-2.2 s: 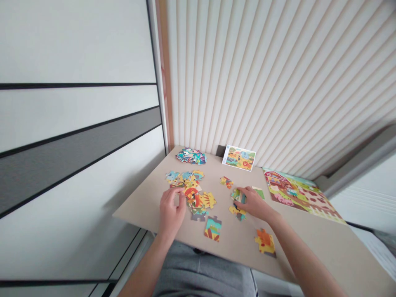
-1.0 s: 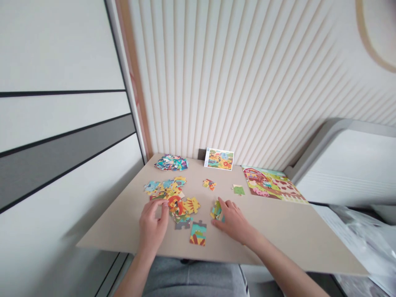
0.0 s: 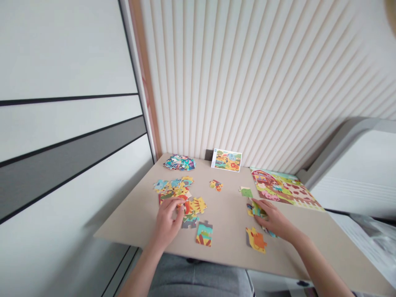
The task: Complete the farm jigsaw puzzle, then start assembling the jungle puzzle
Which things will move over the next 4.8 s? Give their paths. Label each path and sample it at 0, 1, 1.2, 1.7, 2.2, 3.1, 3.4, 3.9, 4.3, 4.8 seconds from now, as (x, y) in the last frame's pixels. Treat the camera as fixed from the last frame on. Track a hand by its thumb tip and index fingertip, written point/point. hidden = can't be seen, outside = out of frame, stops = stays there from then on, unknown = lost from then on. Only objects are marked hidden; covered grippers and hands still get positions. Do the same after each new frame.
bunch of green and blue puzzle pieces: (259, 212) (295, 227) stops
orange and yellow corner puzzle piece: (256, 240) (254, 238) (258, 242) (258, 239) (233, 229) stops
small yellow and red puzzle piece: (216, 185) (216, 185) (216, 185) (216, 185) (199, 186) (190, 186) (193, 186) (199, 187) stops
puzzle piece with brown tree branches: hidden (163, 199) (163, 199) (163, 199) (163, 199) (163, 199) (163, 199) (160, 196) (165, 193) (174, 188)
red lion mane puzzle piece: (184, 203) (184, 203) (184, 203) (184, 203) (180, 201) (168, 215) (157, 215) (158, 202) stops
left hand: (182, 208)/(186, 204) (199, 234)/(206, 231) (199, 233)/(206, 231) (199, 231)/(207, 227) (194, 218)/(198, 210) (179, 219)/(178, 205) (163, 211)/(165, 200) (166, 201)/(159, 196) (167, 198)/(169, 191) (170, 196)/(169, 177)
right hand: (257, 216)/(252, 200) (255, 246)/(245, 235) (265, 249)/(252, 240) (256, 239)/(247, 232) (203, 193)/(198, 186) (187, 192)/(185, 186) (181, 204)/(176, 198) (175, 217)/(172, 208) (177, 202)/(173, 195) (179, 186)/(179, 190)

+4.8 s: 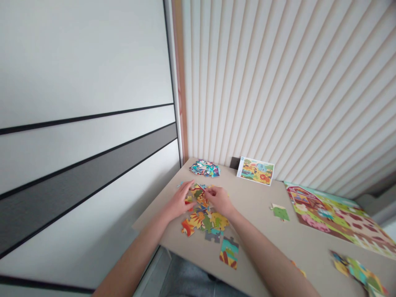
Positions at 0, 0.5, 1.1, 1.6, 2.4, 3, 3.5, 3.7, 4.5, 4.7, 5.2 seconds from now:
cream and green treetop puzzle piece: hidden hidden hidden hidden (209, 223) (209, 223) (212, 218) (229, 209) (239, 196) stops
puzzle piece with brown tree branches: (199, 195) (204, 194) (193, 190) (191, 194) (183, 193) stops
left hand: (195, 202)/(195, 183) (198, 206)/(198, 187) (188, 190)/(189, 187) (188, 190)/(189, 186) (184, 194)/(184, 186) (205, 233)/(208, 215) (206, 238)/(207, 210) (204, 234)/(209, 214) (200, 226)/(206, 224) stops
right hand: (205, 194)/(204, 197) (210, 200)/(210, 204) (215, 202)/(215, 209) (235, 203)/(233, 206) (226, 230)/(220, 214) (220, 221)/(222, 222) (218, 216)/(218, 218) (235, 202)/(232, 203) (245, 204)/(242, 201) (247, 204)/(241, 200) (246, 204)/(239, 198)

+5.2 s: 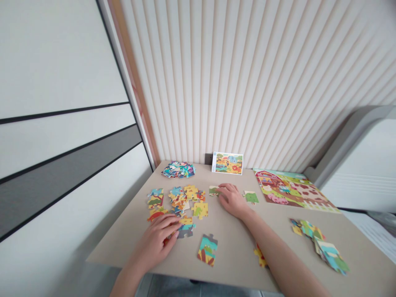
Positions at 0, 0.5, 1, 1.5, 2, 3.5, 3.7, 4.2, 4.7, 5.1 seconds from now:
turquoise crocodile corner puzzle piece: (207, 250) (207, 250) (207, 250) (210, 251) (214, 244) stops
left hand: (176, 232)/(184, 225) (176, 232)/(184, 225) (176, 232)/(184, 225) (208, 249)/(215, 239) (215, 250)/(218, 238) (219, 205)/(219, 194) (214, 205)/(216, 193) (212, 207)/(216, 200) (220, 234)/(219, 232) (216, 221)/(221, 221)
right hand: (221, 197)/(215, 192) (224, 182)/(221, 176) (217, 202)/(213, 194) (230, 220)/(222, 211) (259, 257)/(254, 242) (249, 204)/(249, 195) (249, 201)/(248, 193) (252, 203)/(248, 197) (255, 204)/(251, 204) (254, 206)/(251, 211)

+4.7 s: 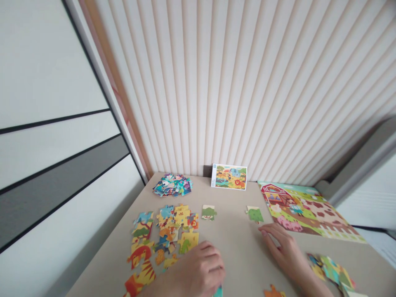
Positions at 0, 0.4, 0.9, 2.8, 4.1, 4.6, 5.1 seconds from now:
bunch of green and blue puzzle pieces: (334, 275) (334, 275) (334, 275) (334, 277) (347, 290) (349, 290) (345, 288)
left hand: (221, 283)/(221, 281) (217, 264)/(223, 263) (202, 231)/(210, 220) (290, 284)/(298, 274) unknown
right hand: (264, 236)/(259, 233) (264, 240)/(259, 243) (265, 239)/(259, 243) (350, 294)/(334, 265) outside/(356, 278) outside/(361, 281) (351, 291)/(353, 272)

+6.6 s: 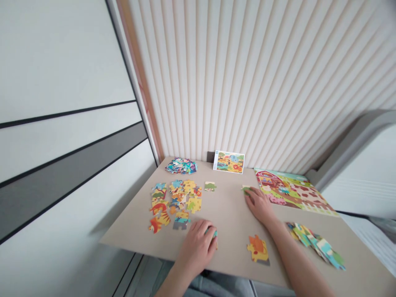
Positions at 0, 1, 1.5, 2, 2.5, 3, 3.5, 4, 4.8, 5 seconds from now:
left hand: (213, 238)/(218, 235) (216, 237)/(219, 233) (215, 237)/(219, 233) (215, 237)/(218, 232) (214, 238)/(218, 232) (215, 237)/(218, 233) (213, 237)/(218, 232) (214, 237)/(218, 233) (214, 238)/(219, 230) (212, 237)/(217, 224)
right hand: (249, 196)/(246, 191) (249, 198)/(246, 192) (249, 197)/(248, 188) (258, 201)/(253, 200) (256, 202)/(251, 201) (256, 202)/(251, 201) (265, 198)/(260, 197) (262, 198)/(258, 197) stops

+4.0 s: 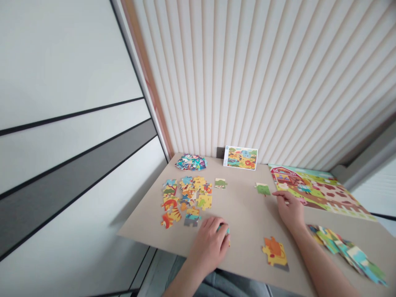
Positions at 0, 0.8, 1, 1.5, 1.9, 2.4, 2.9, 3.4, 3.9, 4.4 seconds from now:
puzzle piece with brown tree branches: (169, 191) (169, 191) (169, 191) (171, 191) (169, 192) (173, 188) (170, 184) (202, 186) (229, 197) (236, 200)
left hand: (226, 236)/(230, 232) (226, 237)/(230, 229) (224, 236)/(229, 223) (177, 190)/(171, 186) (174, 193)/(170, 187) (177, 192)/(168, 178) (173, 191)/(167, 178) (199, 196)/(198, 176) (223, 205)/(229, 187) (233, 214)/(235, 190)
right hand: (278, 196)/(273, 195) (277, 197)/(273, 195) (276, 197)/(272, 195) (277, 197)/(272, 196) (275, 197)/(270, 196) (275, 197)/(271, 196) (275, 197)/(270, 196) (274, 198)/(269, 197) (268, 196)/(262, 197) (244, 204)/(239, 197)

